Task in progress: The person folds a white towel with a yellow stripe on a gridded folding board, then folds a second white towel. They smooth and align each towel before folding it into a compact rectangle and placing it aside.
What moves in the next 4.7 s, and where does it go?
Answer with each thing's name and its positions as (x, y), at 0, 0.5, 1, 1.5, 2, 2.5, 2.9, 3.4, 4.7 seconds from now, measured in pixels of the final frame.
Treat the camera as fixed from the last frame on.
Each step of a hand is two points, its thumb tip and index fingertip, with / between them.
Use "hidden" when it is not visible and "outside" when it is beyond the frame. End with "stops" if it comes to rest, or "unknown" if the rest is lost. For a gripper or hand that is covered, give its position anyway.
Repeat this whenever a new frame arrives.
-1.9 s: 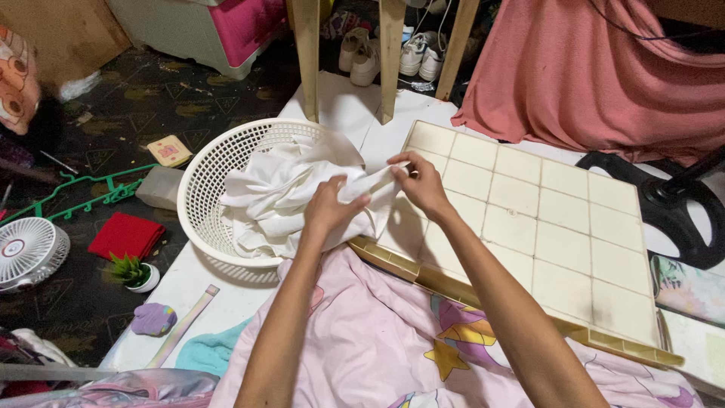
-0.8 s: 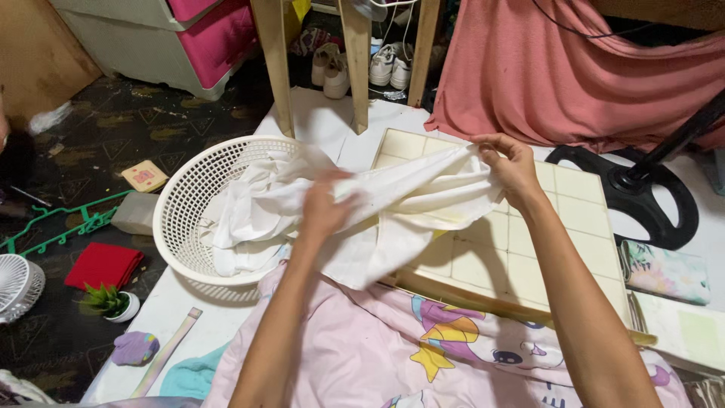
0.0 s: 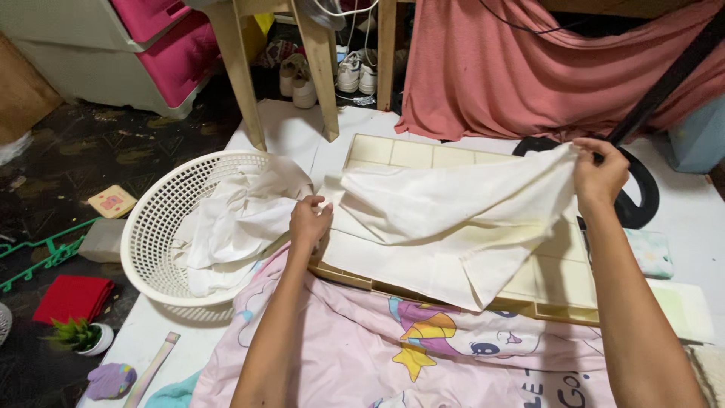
white towel with yellow stripe: (442, 224) (442, 228) (455, 204) (443, 204) (454, 182) (468, 185) (490, 179) (513, 117) (475, 197)
left hand: (331, 205)/(321, 199) (369, 212)/(358, 205) (379, 151)/(358, 131) (380, 219)/(372, 199) (459, 204)/(455, 171) (394, 180)/(382, 162) (385, 147)/(360, 144) (403, 92)/(369, 55) (451, 239)/(446, 218)
right hand: (584, 153)/(580, 146) (512, 240)/(533, 251) (579, 199)/(594, 189) (505, 232)/(528, 225) (474, 218)/(469, 209) (583, 198)/(569, 181) (627, 182)/(643, 163) (696, 109)/(671, 91) (667, 229)/(662, 212)

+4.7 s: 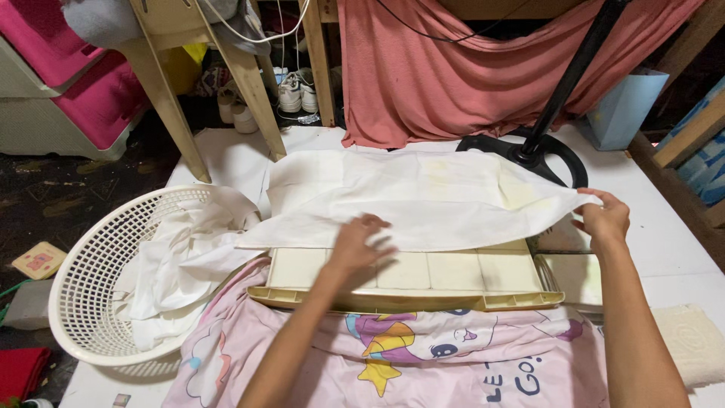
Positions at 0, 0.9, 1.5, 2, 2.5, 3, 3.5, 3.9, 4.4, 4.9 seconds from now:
white towel with yellow stripe: (417, 202) (426, 223) (380, 229) (378, 227) (380, 229) (370, 227) (369, 230) (369, 231) (367, 230) (390, 243)
left hand: (394, 249)/(387, 229) (449, 286)/(450, 281) (332, 194)/(360, 200) (389, 240)/(376, 218) (382, 234)/(376, 230) (300, 182)/(296, 187) (285, 218)/(272, 212) (307, 227)/(285, 205) (344, 210)/(337, 204) (332, 215)/(338, 209)
right hand: (584, 208)/(578, 193) (597, 177)/(588, 153) (400, 244)/(374, 244) (419, 217)/(405, 212) (468, 218)/(464, 209) (453, 220)/(463, 212) (436, 249)/(459, 221) (437, 250)/(458, 223) (443, 252)/(455, 220) (476, 254)/(484, 223)

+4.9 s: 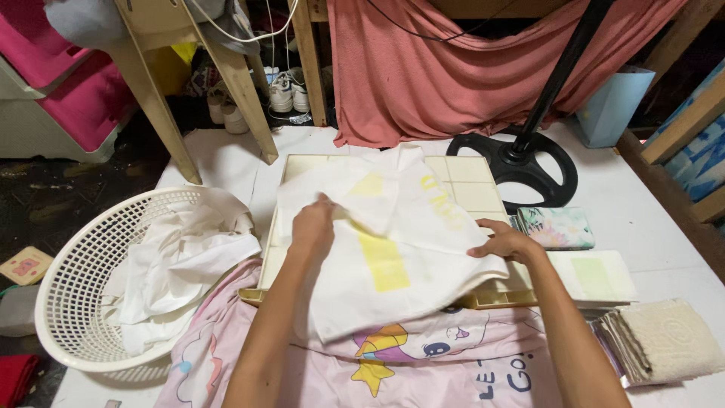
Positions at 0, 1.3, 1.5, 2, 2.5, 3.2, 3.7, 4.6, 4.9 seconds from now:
white towel with yellow stripe: (385, 244) (408, 258) (405, 252) (399, 258) (405, 253) (409, 226) (397, 178) (405, 232) (402, 237)
left hand: (326, 216)/(333, 210) (351, 182)/(335, 176) (368, 169)/(362, 158) (366, 169)/(357, 151) (332, 149)/(328, 152) (297, 122)/(293, 118) (234, 67)/(236, 67) (300, 152)/(311, 149) (332, 177)/(326, 156)
right hand: (470, 254)/(479, 223) (507, 216)/(520, 210) (500, 227)/(508, 223) (491, 236)/(498, 228) (508, 217)/(517, 215) (536, 155)/(547, 151) (574, 93)/(580, 77) (507, 146)/(506, 140) (462, 165)/(469, 147)

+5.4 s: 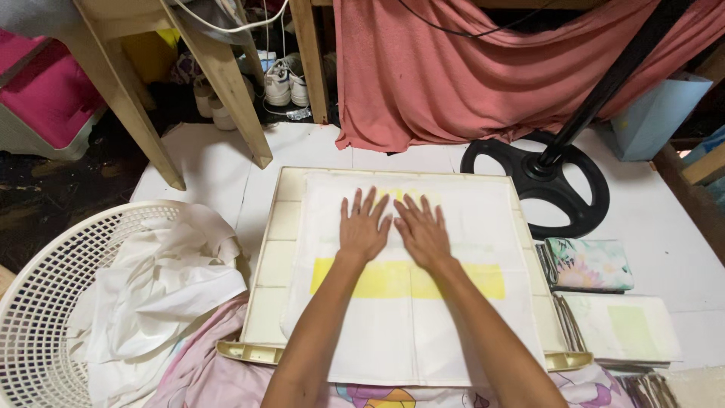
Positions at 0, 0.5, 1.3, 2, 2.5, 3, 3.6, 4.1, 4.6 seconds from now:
white towel with yellow stripe: (412, 270) (412, 270) (414, 270) (407, 254) (405, 262) (406, 262) (410, 266) (405, 268) (403, 268)
left hand: (389, 217)/(384, 193) (345, 194)/(329, 174) (323, 190)/(313, 187) (309, 239)/(280, 221) (302, 274)/(292, 241) (308, 281)/(288, 250) (297, 298)/(283, 275) (294, 323)/(270, 310) (291, 322)/(272, 315)
right hand: (396, 221)/(397, 201) (467, 205)/(477, 189) (498, 215)/(523, 217) (502, 241)/(514, 235) (510, 249)/(516, 260) (500, 277)/(518, 283) (523, 331)/(528, 285) (527, 332)/(535, 303) (528, 337)/(531, 305)

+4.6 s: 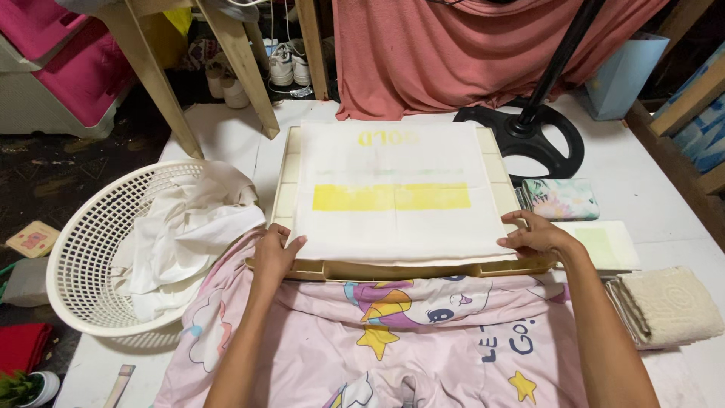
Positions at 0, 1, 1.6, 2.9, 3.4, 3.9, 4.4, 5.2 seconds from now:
left hand: (303, 240)/(287, 237) (302, 238)/(285, 240) (297, 232)/(303, 226) (299, 239)/(290, 231) (305, 248)/(281, 238) (300, 240)/(292, 233) (305, 246)/(295, 256) (303, 246)/(293, 249)
right hand: (499, 242)/(503, 223) (500, 241)/(515, 243) (504, 251)/(512, 248) (509, 240)/(509, 231) (506, 257)/(508, 244) (490, 246)/(507, 255) (503, 245)/(509, 234) (315, 248)/(316, 221)

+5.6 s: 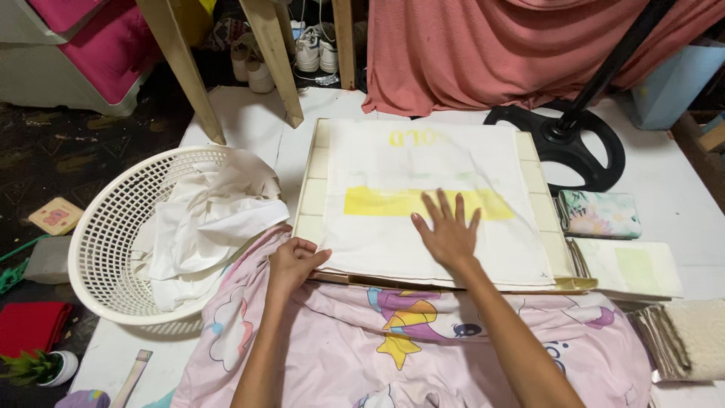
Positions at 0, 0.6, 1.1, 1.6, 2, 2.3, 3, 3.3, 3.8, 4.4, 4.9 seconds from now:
left hand: (328, 252)/(314, 252) (332, 257)/(316, 256) (330, 256)/(313, 255) (375, 221)/(367, 200) (374, 222)/(366, 200) (375, 222)/(366, 199) (399, 272)/(388, 254) (397, 274)/(390, 262) (395, 264)/(388, 258) (386, 264)/(376, 257) (418, 214)/(406, 185)
right hand: (411, 217)/(423, 193) (333, 200)/(337, 176) (337, 192)/(345, 171) (386, 209)/(389, 191) (454, 206)/(465, 187) (505, 212)/(520, 195) (532, 243)/(548, 251) (538, 245)/(548, 238) (546, 251)/(549, 243) (534, 265)/(541, 248) (521, 175)/(527, 180)

